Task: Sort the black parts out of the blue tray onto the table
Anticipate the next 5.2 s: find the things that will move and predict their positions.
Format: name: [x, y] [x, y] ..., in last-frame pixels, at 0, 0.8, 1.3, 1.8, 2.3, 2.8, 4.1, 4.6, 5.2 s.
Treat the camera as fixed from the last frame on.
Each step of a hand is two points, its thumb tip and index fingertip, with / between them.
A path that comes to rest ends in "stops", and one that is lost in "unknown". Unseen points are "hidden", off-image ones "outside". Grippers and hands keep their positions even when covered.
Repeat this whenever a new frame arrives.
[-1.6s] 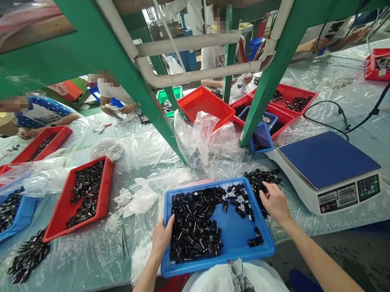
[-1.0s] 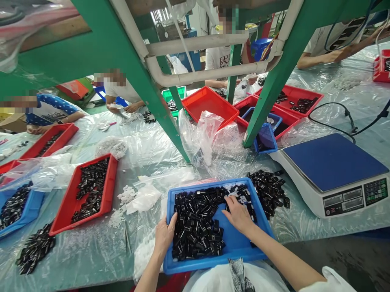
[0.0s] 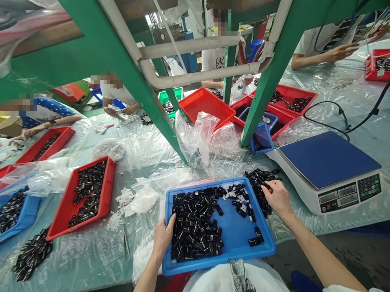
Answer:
bunch of black parts: hidden [215, 210] [239, 198] [237, 191] hidden hidden hidden hidden hidden
bunch of black parts: hidden hidden hidden hidden [212, 208] [238, 192] hidden hidden hidden
bunch of black parts: hidden hidden hidden hidden hidden hidden [214, 226] [259, 186] hidden
left hand: [175, 213]/[174, 219] [172, 216]/[172, 223] [171, 218]/[171, 224] [169, 218]/[168, 226] [169, 218]/[170, 226] [170, 216]/[170, 223] [171, 217]/[171, 224] [171, 216]/[172, 222] [171, 217]/[171, 226]
right hand: [263, 183]/[263, 182] [216, 212]/[214, 207] [238, 199]/[238, 194] [235, 191]/[234, 188] [211, 210]/[210, 207] [237, 193]/[235, 189] [217, 229]/[214, 227] [253, 184]/[258, 183] [225, 239]/[211, 228]

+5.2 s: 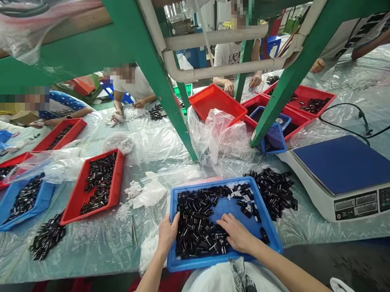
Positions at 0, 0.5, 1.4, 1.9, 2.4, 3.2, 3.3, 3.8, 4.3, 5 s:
bunch of black parts: [222, 229] [244, 203] hidden hidden hidden hidden hidden hidden hidden hidden
bunch of black parts: hidden hidden [221, 237] [249, 201] [244, 200] hidden hidden hidden hidden hidden
bunch of black parts: hidden hidden hidden hidden hidden [218, 239] [219, 239] [225, 225] [277, 190] hidden
right hand: [232, 237]/[218, 226] [244, 208]/[239, 198] [220, 247]/[213, 234] [247, 204]/[245, 196] [242, 203]/[240, 196] [217, 246]/[214, 245] [218, 242]/[215, 244] [223, 225]/[221, 227] [269, 188]/[273, 182] [226, 241]/[225, 236]

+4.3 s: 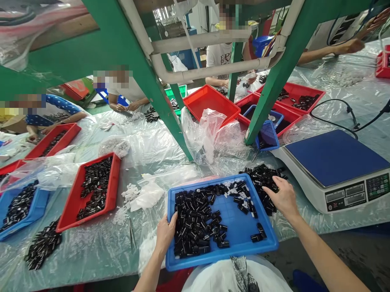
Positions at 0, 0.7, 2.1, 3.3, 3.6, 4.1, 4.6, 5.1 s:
bunch of black parts: hidden [223, 233] [220, 218] [215, 237] [239, 203] [258, 195] hidden hidden
bunch of black parts: hidden hidden hidden hidden hidden hidden [217, 222] [220, 237]
right hand: [263, 184]/[267, 178] [224, 238]/[223, 234] [225, 224]/[218, 220] [219, 242]/[216, 237] [234, 206]/[238, 207] [250, 196]/[252, 189] [219, 225]/[216, 223] [227, 239]/[222, 238]

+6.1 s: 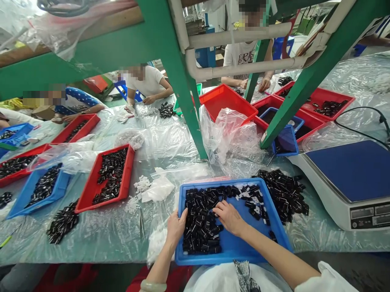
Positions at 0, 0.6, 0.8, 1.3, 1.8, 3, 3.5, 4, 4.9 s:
bunch of black parts: [216, 213] [247, 206] [289, 191] hidden hidden hidden hidden hidden hidden
bunch of black parts: hidden hidden hidden [221, 208] [249, 197] [233, 194] [286, 187] hidden hidden
bunch of black parts: hidden hidden hidden hidden hidden hidden hidden [228, 203] [279, 194]
right hand: [223, 215]/[213, 214] [247, 207]/[242, 200] [280, 187]/[281, 182] [229, 212]/[218, 208] [248, 200]/[245, 194] [232, 196]/[230, 192] [282, 185]/[287, 180] [228, 205]/[226, 201] [275, 192]/[275, 186]

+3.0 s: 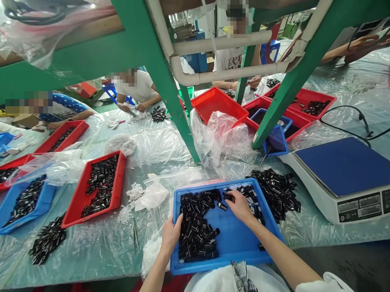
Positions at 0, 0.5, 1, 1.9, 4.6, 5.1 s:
bunch of black parts: [229, 197] [278, 187] hidden hidden hidden hidden
bunch of black parts: hidden hidden [223, 206] [272, 194] hidden hidden
right hand: [228, 199]/[225, 195] [275, 185]/[279, 180] [224, 208]/[222, 205] [269, 192]/[268, 187] unknown

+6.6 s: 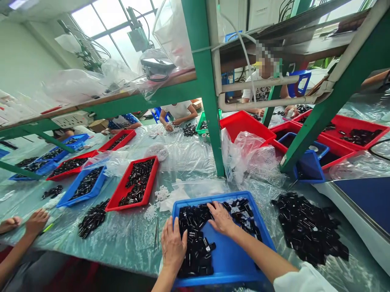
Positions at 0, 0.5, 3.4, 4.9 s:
small black part: hidden hidden [241, 237] [242, 189]
left hand: [182, 229]/[177, 218] [197, 234]/[197, 225] unknown
right hand: [211, 222]/[207, 205] [217, 234]/[214, 222] [240, 243]/[236, 238] [236, 190]/[237, 188]

